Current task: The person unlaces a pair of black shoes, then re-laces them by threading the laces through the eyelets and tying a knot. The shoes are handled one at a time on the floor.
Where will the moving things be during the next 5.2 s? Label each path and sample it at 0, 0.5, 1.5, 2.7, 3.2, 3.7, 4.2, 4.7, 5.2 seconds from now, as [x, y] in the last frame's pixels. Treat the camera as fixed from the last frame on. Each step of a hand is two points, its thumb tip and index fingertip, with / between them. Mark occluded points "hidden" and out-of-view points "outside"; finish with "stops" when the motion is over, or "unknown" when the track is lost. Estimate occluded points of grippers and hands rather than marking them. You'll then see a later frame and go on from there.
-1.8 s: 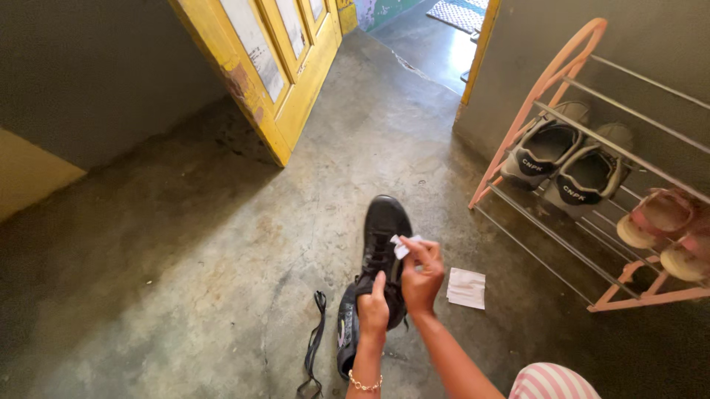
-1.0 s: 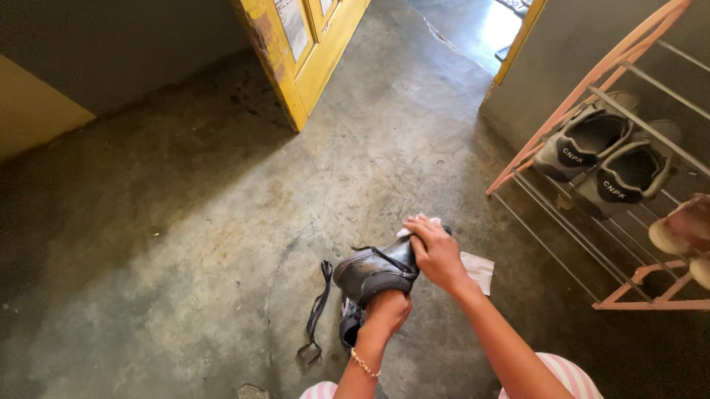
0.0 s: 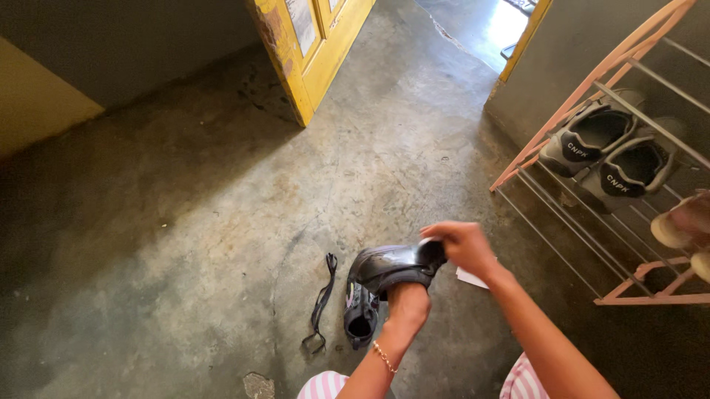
black high-top shoe: [399, 266] [426, 230] [437, 203] [619, 171] outside outside outside [675, 134] [675, 134]
crumpled white wipe: [427, 242] [445, 270] [473, 250] hidden outside outside outside outside [668, 283]
left hand: [419, 286]/[420, 273] [421, 248]/[429, 246] [423, 238]/[435, 235] [646, 223]/[656, 209] outside outside outside outside [557, 238]/[549, 239]
right hand: [447, 241]/[428, 234] [428, 272]/[433, 254] [448, 265]/[455, 229] [617, 257]/[694, 212] outside outside outside outside [619, 275]/[622, 253]

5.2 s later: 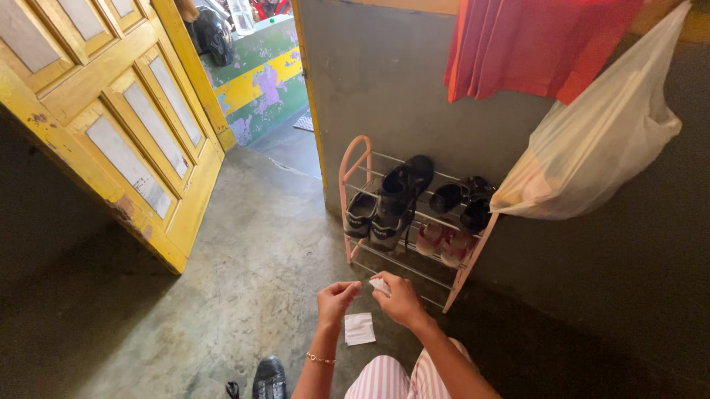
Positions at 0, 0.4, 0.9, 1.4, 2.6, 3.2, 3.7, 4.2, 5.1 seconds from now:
black shoelace: [232, 390] [232, 390] [232, 390] [232, 390] outside outside [232, 385] [252, 393] outside
crumpled white wipe: [379, 286] [330, 308] [315, 380] [329, 382] [342, 353] stops
left hand: [357, 283]/[356, 286] [305, 320]/[309, 325] [253, 378]/[256, 384] outside outside [198, 361]/[203, 375] [226, 391]/[228, 392] outside [241, 390]/[238, 393]
right hand: [374, 292]/[374, 279] [322, 311]/[322, 307] [299, 369]/[303, 366] [286, 392]/[284, 372] outside [219, 391]/[210, 379] [249, 360]/[251, 361] [261, 354]/[261, 357] [257, 378]/[261, 375]

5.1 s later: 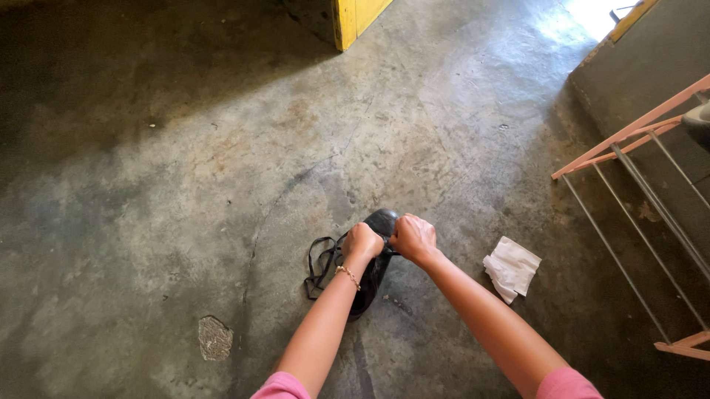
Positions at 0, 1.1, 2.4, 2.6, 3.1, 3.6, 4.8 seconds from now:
black high-top shoe: [373, 266] [373, 266] [382, 266] [382, 268] [384, 267] [366, 254] [351, 250]
black shoelace: [326, 264] [331, 261] [332, 258] [331, 259] [332, 259] [319, 244] [335, 222]
left hand: [374, 236]/[369, 236] [387, 248]/[382, 237] [388, 249]/[384, 243] [388, 249]/[384, 245] [385, 248]/[383, 235] [369, 247]/[372, 235] [296, 206]/[304, 204]
right hand: [397, 236]/[402, 236] [397, 242]/[397, 243] [399, 246]/[400, 242] [399, 249]/[398, 245] [404, 239]/[397, 236] [422, 242]/[395, 232] [410, 246]/[395, 234]

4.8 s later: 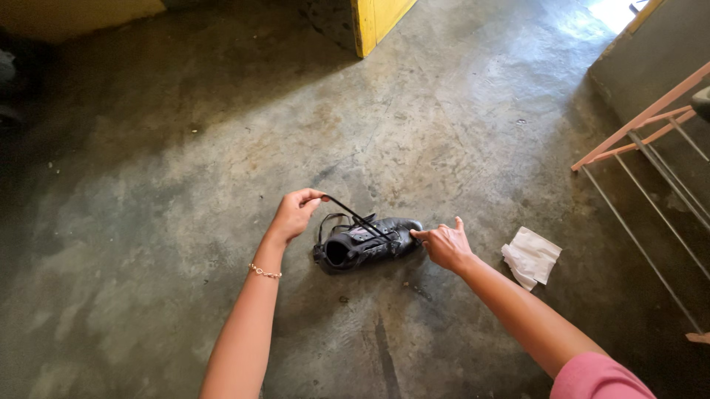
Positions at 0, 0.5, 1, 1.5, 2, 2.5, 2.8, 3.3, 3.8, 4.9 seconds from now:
black high-top shoe: [369, 244] [368, 244] [371, 245] [375, 245] [374, 238] [383, 237] [387, 242] [389, 245] [393, 243] [377, 257]
black shoelace: [355, 217] [380, 206] [395, 204] [417, 192] [389, 217] [404, 212] [411, 204] [416, 203] [415, 204] [407, 223]
left hand: [319, 200]/[326, 199] [359, 184]/[368, 181] [381, 168]/[390, 162] [400, 190]/[400, 178] [392, 252]/[364, 215] [404, 251]/[380, 225] [400, 245]/[396, 233] [403, 230]/[392, 233] [404, 244]/[398, 243] [413, 205]/[403, 216]
right hand: [427, 244]/[412, 232] [423, 246]/[409, 231] [422, 247]/[410, 228] [394, 228]/[399, 226] [398, 225]/[407, 227] [413, 219]/[423, 222] [420, 209]/[421, 213] [427, 205]/[428, 212] [423, 210]/[424, 214] [401, 244]/[402, 240]

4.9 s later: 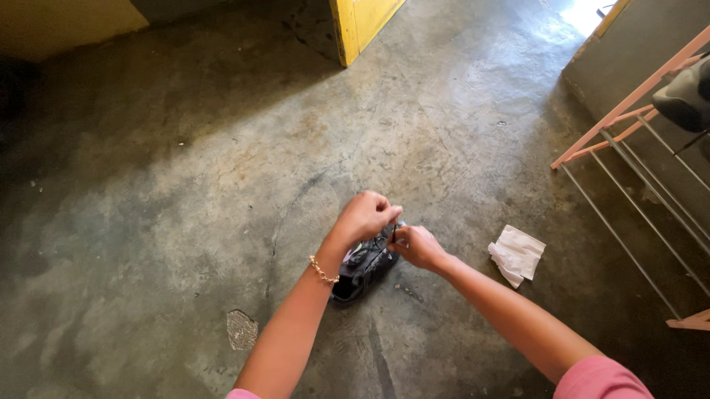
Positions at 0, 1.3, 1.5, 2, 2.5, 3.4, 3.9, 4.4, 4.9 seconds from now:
black shoelace: [394, 228] [375, 210] [363, 218] [357, 223] [348, 234] [350, 217] [371, 214] [370, 213] [358, 219]
left hand: [398, 210]/[389, 222] [372, 247]/[361, 221] [382, 276]/[359, 243] [386, 272]/[364, 235] [386, 272]/[365, 236] [386, 268]/[364, 235] [361, 195]/[368, 213] [354, 191]/[361, 214] [387, 308]/[385, 327]
right hand: [390, 249]/[390, 245] [380, 249]/[384, 246] [384, 245]/[386, 242] [377, 242]/[377, 236] [366, 225]/[368, 218] [349, 209]/[352, 204] [385, 203]/[382, 203] [397, 224]/[390, 224] [400, 215]/[396, 214]

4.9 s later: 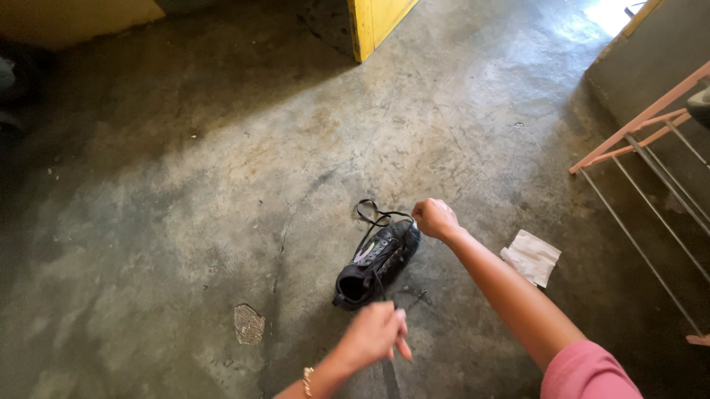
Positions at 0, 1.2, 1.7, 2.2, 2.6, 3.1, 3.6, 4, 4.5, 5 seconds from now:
black shoelace: [375, 218] [379, 207] [383, 206] [380, 214] [390, 207] [380, 206] [381, 206] [382, 207] stops
left hand: [403, 312]/[400, 331] [389, 215]/[392, 211] [375, 207]/[384, 213] [370, 193]/[380, 195] [386, 221]/[383, 216] [388, 259]/[380, 236] [387, 258]/[376, 238] [387, 258]/[377, 247] [386, 261]/[377, 249] [366, 295]/[360, 293]
right hand: [418, 216]/[414, 215] [380, 192]/[382, 200] [403, 208]/[395, 212] [386, 245]/[385, 242] [397, 232]/[400, 230] [392, 237]/[397, 232] [393, 237]/[401, 235] [397, 243]/[399, 237] [399, 249]/[394, 240] [396, 252]/[396, 246]

